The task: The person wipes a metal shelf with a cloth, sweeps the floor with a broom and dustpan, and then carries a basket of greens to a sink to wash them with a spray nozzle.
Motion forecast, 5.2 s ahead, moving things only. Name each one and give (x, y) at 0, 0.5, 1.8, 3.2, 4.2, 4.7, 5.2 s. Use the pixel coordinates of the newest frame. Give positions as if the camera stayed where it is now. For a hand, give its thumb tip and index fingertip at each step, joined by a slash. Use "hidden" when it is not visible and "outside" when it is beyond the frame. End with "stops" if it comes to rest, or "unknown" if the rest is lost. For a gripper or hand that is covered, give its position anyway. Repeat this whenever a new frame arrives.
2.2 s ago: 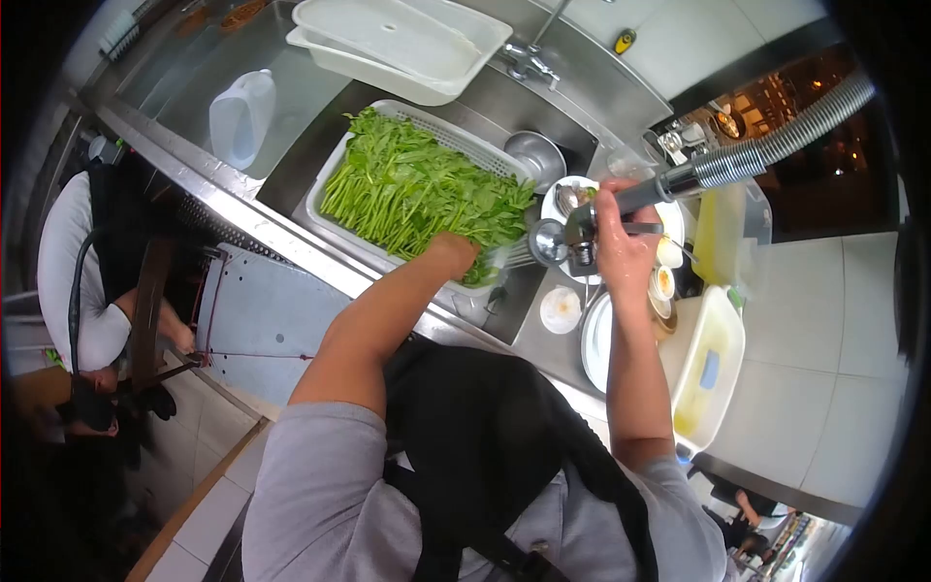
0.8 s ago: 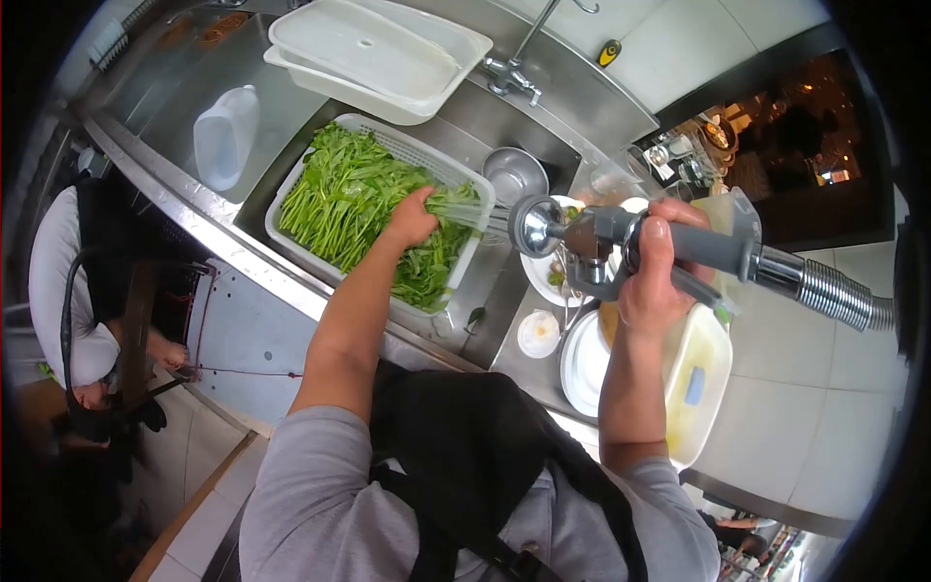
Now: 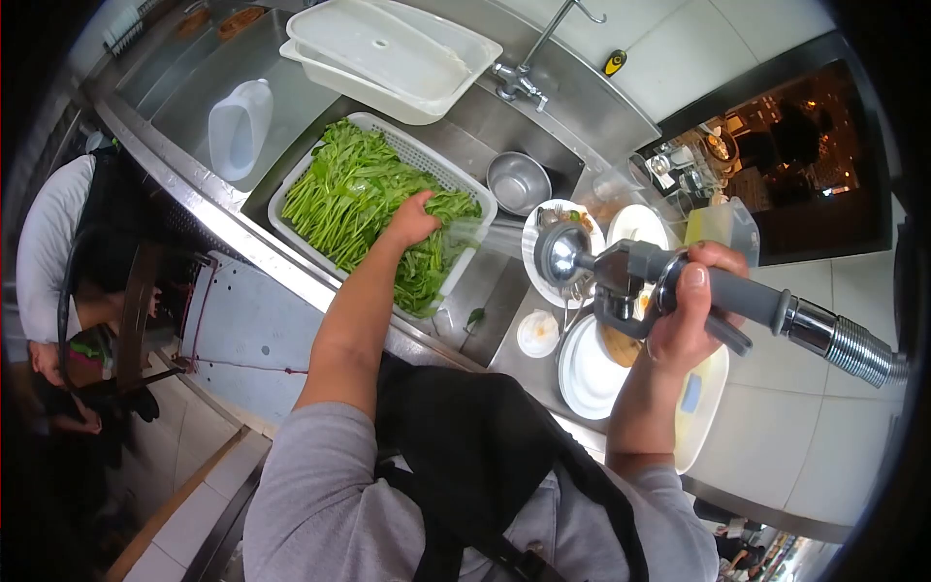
chrome spray nozzle with grey grip: (644, 271) (618, 236) (536, 200) (499, 179) (503, 197) (495, 219) (542, 227)
bunch of leafy greens: (375, 212) (371, 217) (414, 229) stops
left hand: (439, 223)/(432, 194) (428, 207)/(425, 168) (379, 183)/(356, 168) (404, 215)/(400, 184) (405, 218)/(401, 184) (395, 211)/(378, 178) (395, 206)/(365, 176)
right hand: (692, 276)/(698, 253) (674, 237)/(677, 216) (615, 199)/(628, 172) (606, 181)/(627, 159) (606, 210)/(624, 177) (585, 218)/(602, 190) (584, 234)/(599, 215)

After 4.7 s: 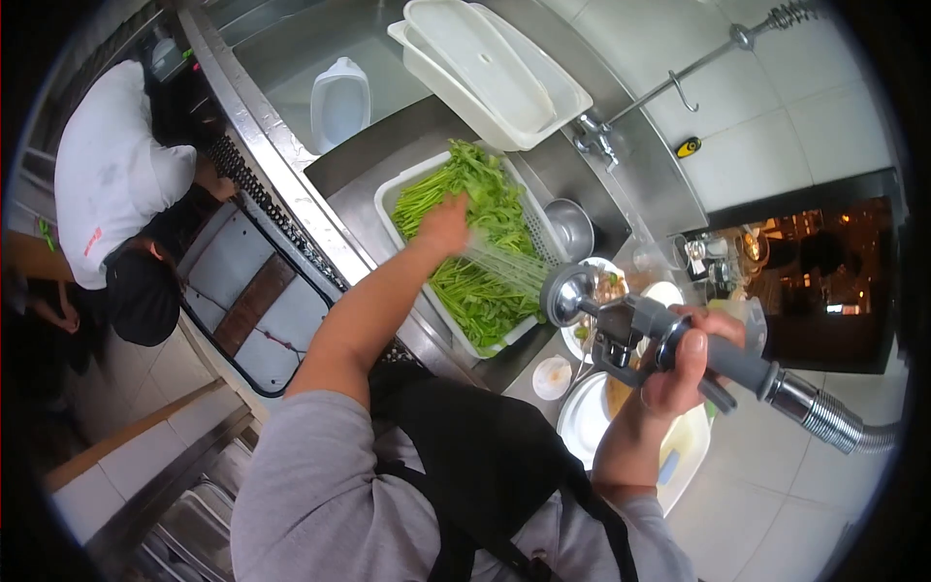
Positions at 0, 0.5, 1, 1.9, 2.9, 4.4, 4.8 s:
chrome spray nozzle with grey grip: (647, 323) (670, 337) (659, 307) (647, 302) (550, 242) (625, 288) (626, 210)
bunch of leafy greens: (470, 250) (468, 247) (469, 238) (454, 218) (454, 220) (454, 220) (446, 229)
left hand: (466, 230)/(458, 192) (468, 226)/(446, 187) (526, 308)/(546, 275) (530, 300)/(545, 260) (540, 253)/(547, 269) (526, 263)/(523, 249) (476, 176)/(473, 151)
right hand: (698, 339)/(707, 317) (682, 341)/(691, 327) (648, 294)/(658, 288) (626, 283)/(632, 273) (539, 261)/(530, 260) (613, 266)/(611, 266) (656, 228)/(663, 223)

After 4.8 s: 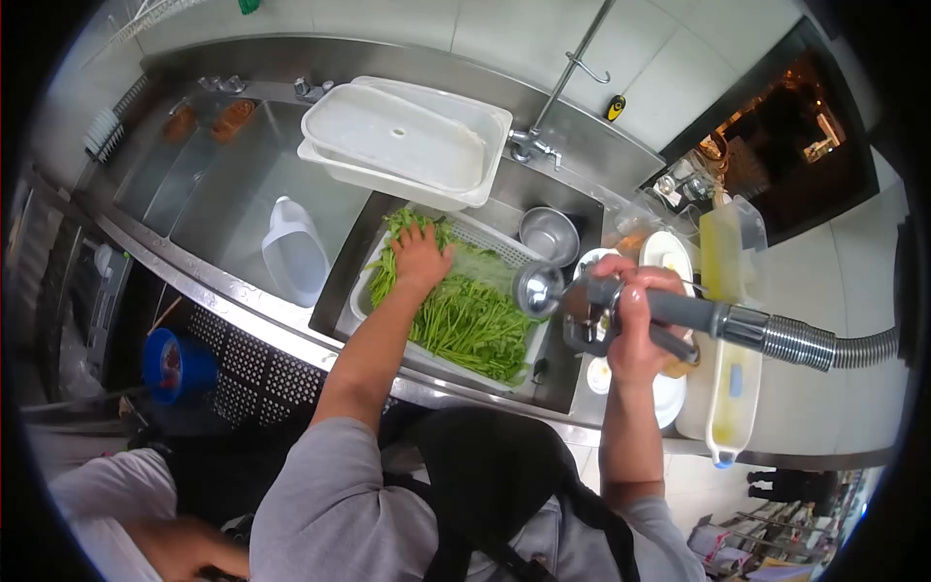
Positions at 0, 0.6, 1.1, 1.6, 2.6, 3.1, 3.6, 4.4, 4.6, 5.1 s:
chrome spray nozzle with grey grip: (604, 298) (544, 283) (618, 326) (603, 343) (567, 287) (575, 252) (626, 216) (622, 71) stops
left hand: (451, 250)/(436, 228) (450, 255)/(435, 235) (451, 255)/(435, 236) (516, 315)/(519, 298) (534, 288)/(547, 295) (529, 238)/(530, 241) (562, 169)/(564, 173) (523, 259)/(520, 259) (410, 263)/(402, 265) (386, 254)/(372, 258)
right hand: (632, 286)/(636, 276) (579, 278)/(588, 265) (635, 321)/(641, 316) (618, 330)/(624, 322) (558, 275)/(561, 270) (583, 238)/(588, 228) (636, 196)/(643, 190) (620, 125)/(634, 107) (554, 299)/(560, 288) (531, 344)/(530, 340)

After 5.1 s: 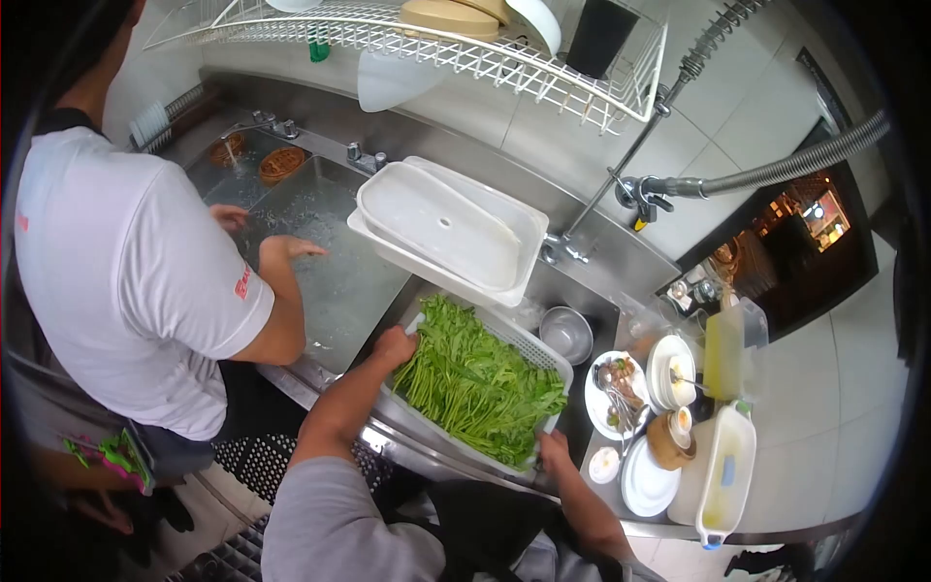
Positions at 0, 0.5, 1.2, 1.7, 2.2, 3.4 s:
white perforated plastic basket: (477, 378) (488, 394) (487, 394) (502, 399) (501, 399) (383, 199)
bunch of leafy greens: (474, 383) (486, 397) (484, 398) (499, 404) (499, 404) (377, 201)
left hand: (417, 336)/(401, 336) (420, 338)/(404, 336) (392, 344)/(375, 346) (386, 342)/(369, 347) (371, 358)/(353, 369) (176, 231)/(183, 242)
right hand: (539, 434)/(538, 430) (560, 449)/(557, 447) (567, 433)/(563, 433) (586, 440)/(581, 434) (586, 436)/(582, 431) (561, 254)/(551, 194)

